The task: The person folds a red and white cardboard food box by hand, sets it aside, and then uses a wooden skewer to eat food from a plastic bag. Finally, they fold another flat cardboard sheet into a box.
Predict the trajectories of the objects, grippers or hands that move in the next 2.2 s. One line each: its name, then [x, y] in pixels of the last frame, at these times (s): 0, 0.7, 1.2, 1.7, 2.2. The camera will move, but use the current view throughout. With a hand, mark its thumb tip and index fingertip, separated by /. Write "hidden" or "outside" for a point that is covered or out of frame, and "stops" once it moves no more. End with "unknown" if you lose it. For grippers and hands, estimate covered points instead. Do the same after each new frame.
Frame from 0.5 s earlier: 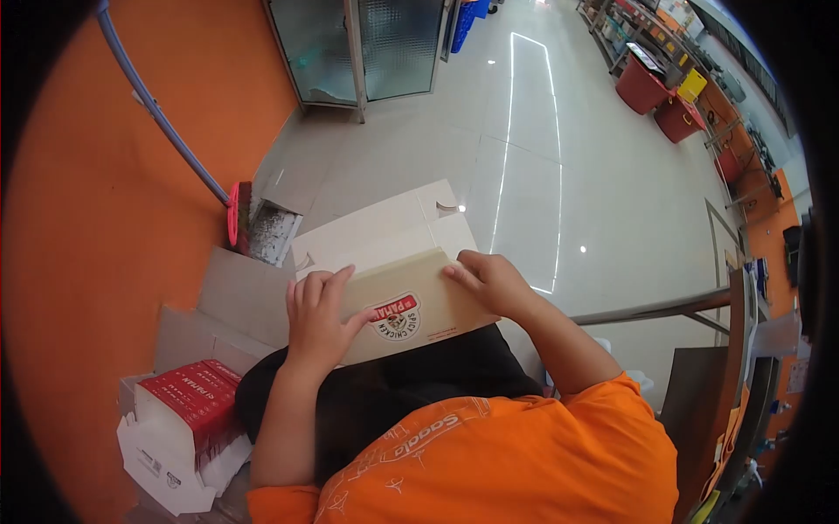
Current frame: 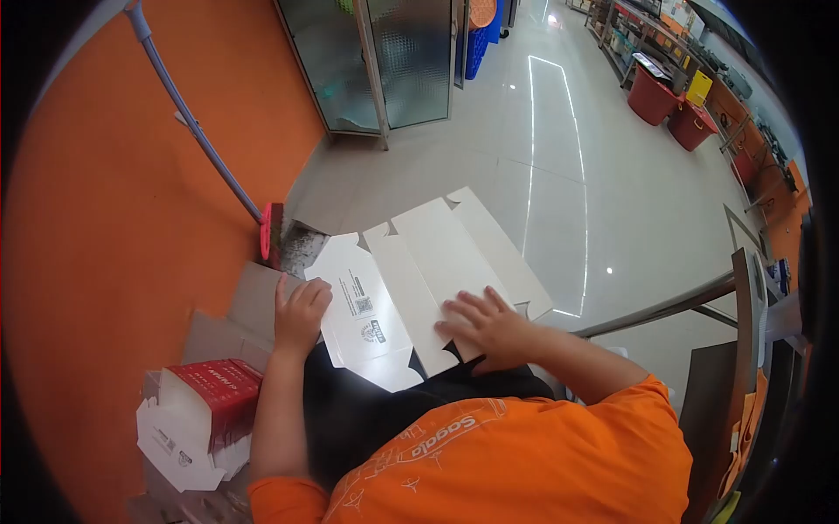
left hand: [325, 302]/[328, 300] [410, 362]/[411, 343] [410, 346]/[413, 327] [411, 335]/[405, 298] [416, 345]/[438, 319]
right hand: [473, 368]/[443, 323] [427, 368]/[428, 350] [481, 344]/[472, 331] [467, 322]/[475, 293] [507, 349]/[499, 308]

